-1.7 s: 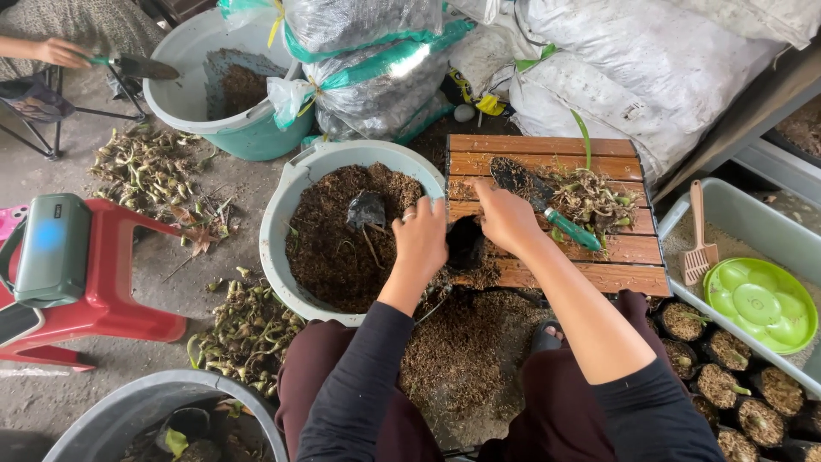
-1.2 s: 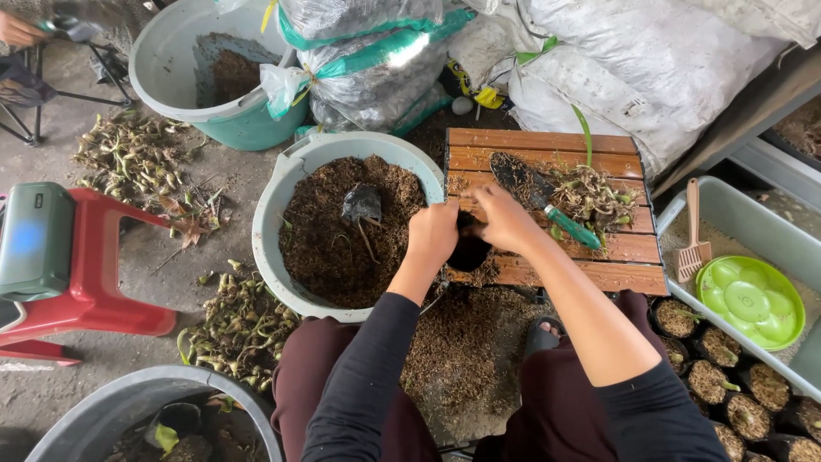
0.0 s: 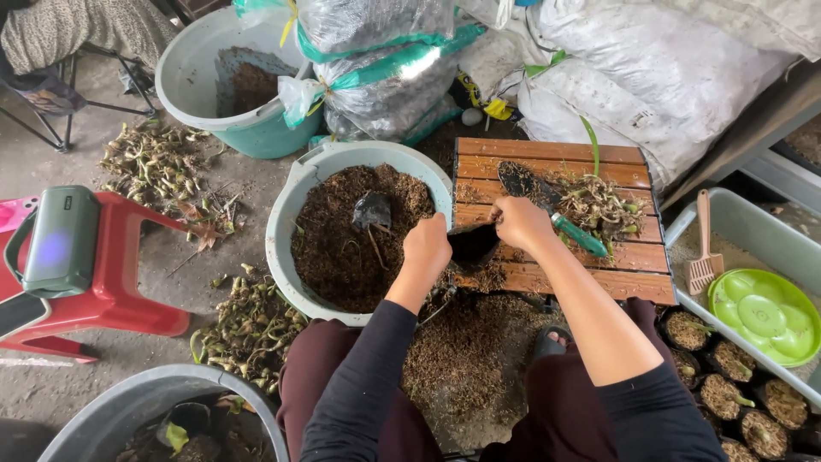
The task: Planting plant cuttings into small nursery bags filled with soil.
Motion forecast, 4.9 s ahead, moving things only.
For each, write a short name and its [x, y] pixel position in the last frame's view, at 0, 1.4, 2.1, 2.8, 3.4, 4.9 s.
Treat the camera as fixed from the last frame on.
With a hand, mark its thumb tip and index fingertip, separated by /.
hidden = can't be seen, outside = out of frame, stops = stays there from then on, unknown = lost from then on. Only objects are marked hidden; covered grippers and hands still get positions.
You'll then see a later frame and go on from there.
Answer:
left hand: [439, 240]/[440, 232] [447, 230]/[447, 211] [387, 225]/[371, 211] [447, 252]/[410, 213] [465, 340]/[448, 338] [456, 339]/[456, 352]
right hand: [499, 224]/[496, 224] [512, 235]/[510, 208] [541, 224]/[541, 204] [573, 227]/[529, 223] [549, 313]/[526, 294] [536, 321]/[515, 294]

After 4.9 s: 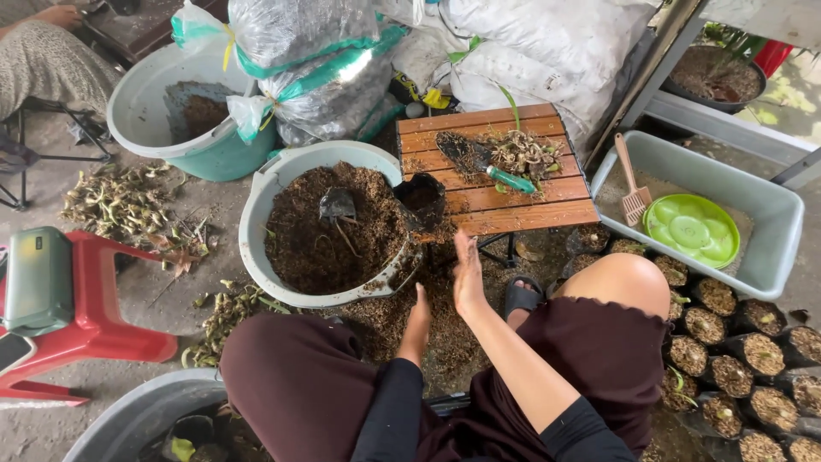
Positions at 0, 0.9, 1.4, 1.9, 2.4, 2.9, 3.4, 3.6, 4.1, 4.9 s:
left hand: [421, 279]/[427, 297] [408, 257]/[410, 259] [409, 261]/[410, 263] [409, 261]/[411, 261] [404, 257]/[401, 259] [402, 265]/[399, 266] [431, 267]/[435, 275] [422, 247]/[420, 246] [365, 154]/[350, 154] [386, 177]/[352, 161]
right hand: [477, 238]/[462, 228] [673, 339]/[679, 312] [640, 349]/[641, 340] [658, 286]/[660, 282] [653, 260]/[676, 261] [621, 318]/[627, 314] [584, 202]/[585, 196] [435, 263]/[448, 244] [525, 106]/[516, 107] [507, 126]/[528, 122]

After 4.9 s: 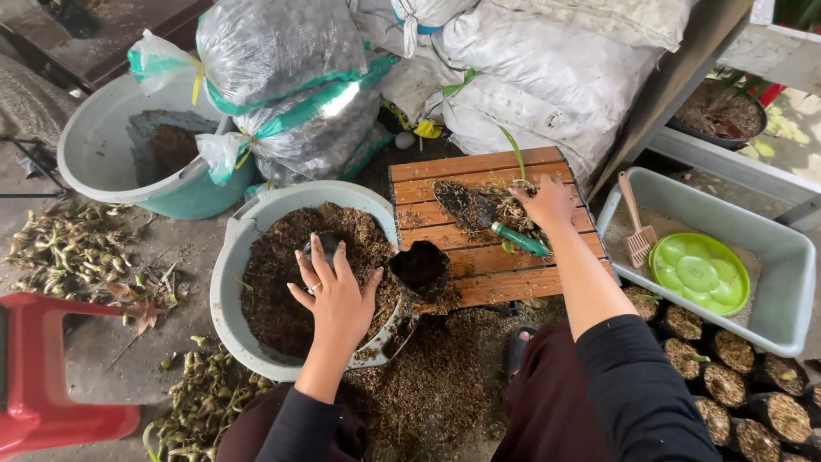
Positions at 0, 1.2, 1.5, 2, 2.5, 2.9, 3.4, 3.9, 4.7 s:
green-handled garden trowel: [489, 222] [489, 222] [489, 222] [489, 222] [485, 220] [488, 215] [552, 180] [529, 149] [316, 315]
small plant cutting with roots: [522, 190] [543, 164] [485, 206] [365, 250] [295, 281] [391, 263] [495, 245] [491, 235] [491, 235]
left hand: [381, 269]/[340, 247] [396, 230]/[361, 221] [446, 253]/[431, 229] [369, 251]/[371, 245] [285, 273]/[289, 277] [454, 330]/[457, 317] [492, 232]/[482, 233] [455, 260]/[445, 241] [231, 319]/[205, 321]
right hand: [515, 189]/[538, 183] [545, 175]/[551, 164] [488, 226]/[485, 206] [468, 252]/[472, 239] [513, 245]/[521, 227] [501, 238]/[516, 224] [567, 211]/[581, 203] [518, 213]/[528, 201] [330, 326]/[342, 322]

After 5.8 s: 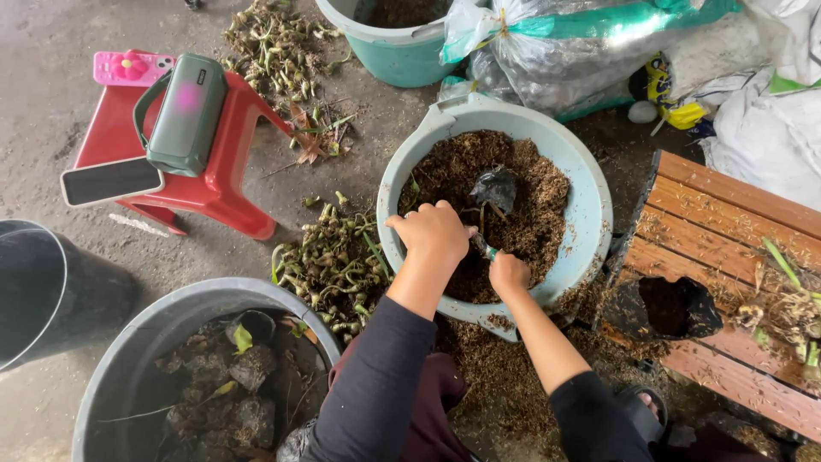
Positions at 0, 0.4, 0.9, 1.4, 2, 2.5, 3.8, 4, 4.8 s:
green-handled garden trowel: [484, 245] [480, 259] hidden hidden [462, 267] [535, 249] [799, 394] [785, 379] [820, 352]
left hand: [471, 231]/[438, 219] [473, 232]/[440, 218] [502, 250]/[464, 231] [499, 242]/[461, 224] [473, 195]/[443, 161] [469, 150]/[447, 146] [666, 273]/[653, 272] [665, 274]/[654, 270] [659, 273]/[648, 277]
right hand: [492, 264]/[503, 263] [491, 277]/[496, 272] [477, 287]/[482, 289] [474, 282]/[474, 277] [468, 273]/[466, 284] [554, 274]/[547, 275] outside/[807, 435] outside/[808, 394] outside

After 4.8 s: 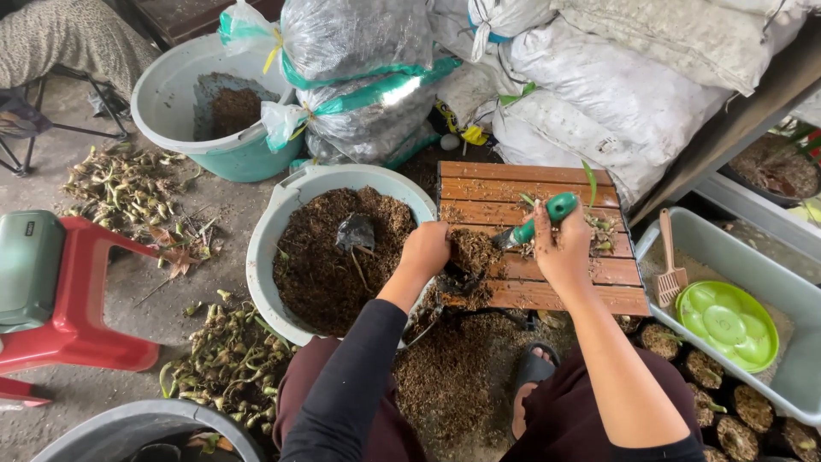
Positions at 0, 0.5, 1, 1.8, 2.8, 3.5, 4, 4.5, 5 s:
green-handled garden trowel: [507, 239] [548, 240] [561, 238] [572, 239] [511, 225] [508, 217] stops
left hand: [444, 239]/[443, 246] [455, 236]/[451, 227] [468, 265]/[468, 238] [471, 265]/[448, 219] [410, 262]/[401, 262] [440, 250]/[433, 250] [436, 253]/[436, 250] [439, 251]/[427, 248] [442, 254]/[441, 258]
right hand: [538, 208]/[545, 208] [564, 207]/[568, 209] [585, 208]/[586, 205] [605, 219]/[611, 215] [514, 244]/[515, 238] [460, 245]/[464, 229] [456, 253]/[452, 247] [455, 259]/[460, 242] [466, 267]/[464, 249]

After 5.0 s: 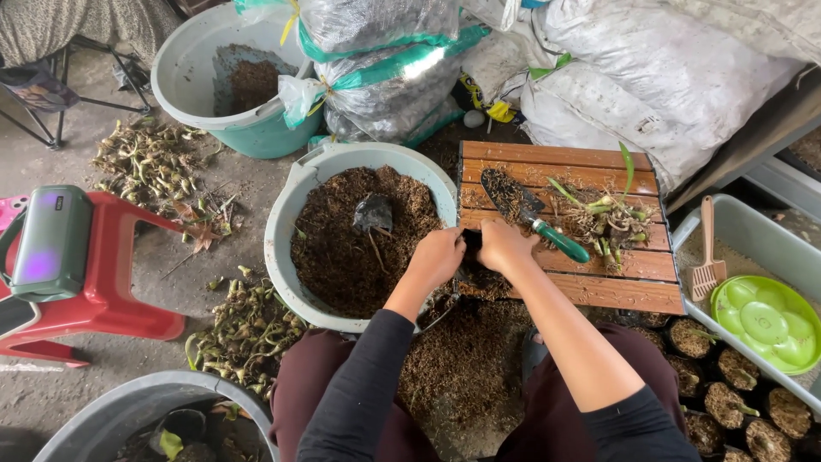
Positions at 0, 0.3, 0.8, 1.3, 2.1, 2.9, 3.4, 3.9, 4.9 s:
black plastic nursery bag: [475, 257] [473, 252] [486, 257] [484, 256] [491, 257] [491, 260] [501, 260] [509, 262] [494, 263]
left hand: [462, 238]/[460, 242] [461, 228]/[455, 229] [462, 241]/[447, 244] [445, 241]/[461, 226] [462, 245]/[455, 244] [450, 241]/[462, 230] [469, 219]/[462, 217] [482, 244]/[476, 241] [478, 238]/[482, 236]
right hand: [487, 252]/[485, 232] [486, 253]/[490, 236] [500, 230]/[499, 224] [484, 234]/[464, 228] [500, 228]/[505, 241] [484, 236]/[464, 238] [516, 232]/[506, 239] [503, 253]/[489, 233] [495, 244]/[485, 241]

